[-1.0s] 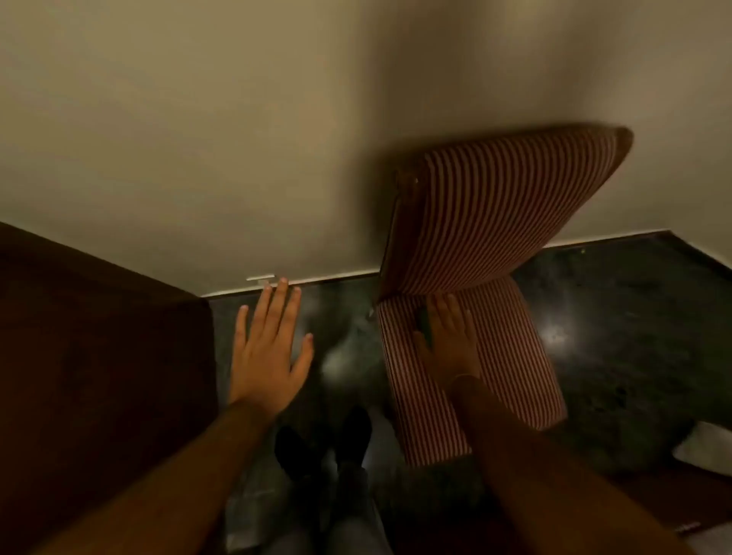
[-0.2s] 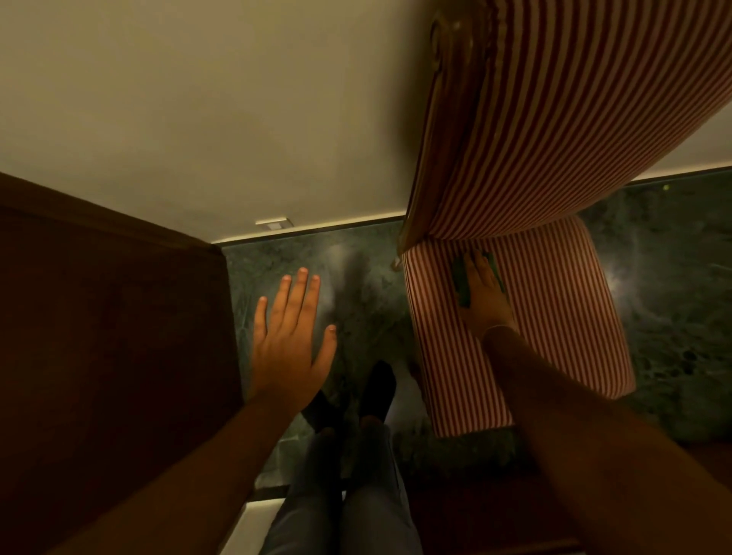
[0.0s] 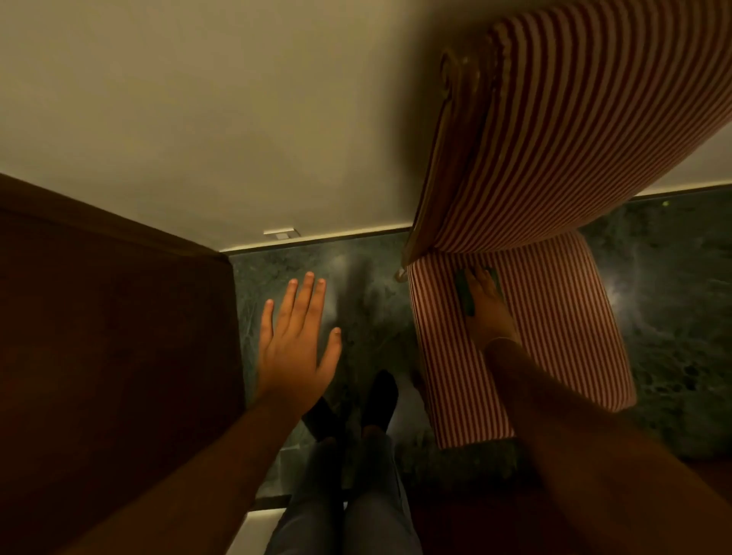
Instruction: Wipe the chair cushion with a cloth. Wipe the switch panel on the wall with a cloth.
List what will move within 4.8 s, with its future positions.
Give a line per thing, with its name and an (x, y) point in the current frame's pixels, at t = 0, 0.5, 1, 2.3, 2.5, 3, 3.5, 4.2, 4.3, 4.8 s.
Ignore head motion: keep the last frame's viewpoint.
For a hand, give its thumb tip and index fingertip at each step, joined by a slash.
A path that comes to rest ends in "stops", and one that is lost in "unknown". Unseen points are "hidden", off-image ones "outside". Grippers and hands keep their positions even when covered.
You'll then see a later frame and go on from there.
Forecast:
green cloth: (478, 291) (468, 245) outside hidden hidden hidden hidden hidden hidden hidden
left hand: (334, 327)/(313, 279) (281, 279)/(246, 210) outside unknown
right hand: (479, 313)/(471, 268) (468, 293)/(448, 216) unknown

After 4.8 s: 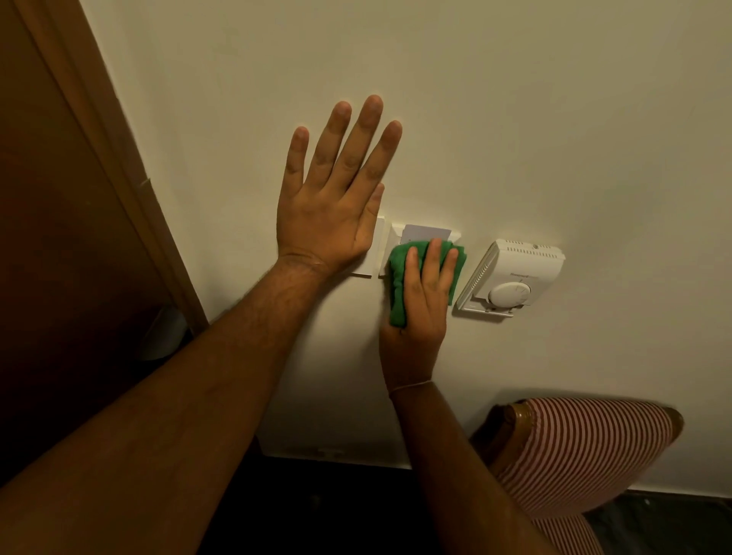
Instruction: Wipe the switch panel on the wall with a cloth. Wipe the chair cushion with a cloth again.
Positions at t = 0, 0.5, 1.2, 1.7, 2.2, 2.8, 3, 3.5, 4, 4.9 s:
green cloth: (424, 278) (403, 288) (395, 287) (397, 275) (441, 282) (400, 298) (375, 301) (501, 254) (567, 432) outside
left hand: (369, 178)/(377, 118) (370, 179)/(378, 118) (373, 181)/(380, 122) (372, 178)/(377, 114) (374, 182)/(381, 126) (373, 180)/(380, 122) (373, 181)/(380, 121) (378, 196)/(377, 115) (474, 444)/(458, 397) outside/(453, 513)
right hand: (398, 287)/(418, 254) (381, 300)/(398, 263) (374, 307)/(397, 262) (382, 300)/(403, 250) (427, 300)/(454, 262) (385, 322)/(400, 271) (366, 320)/(366, 268) (478, 281)/(510, 215) (552, 457)/(552, 399) outside/(509, 534)

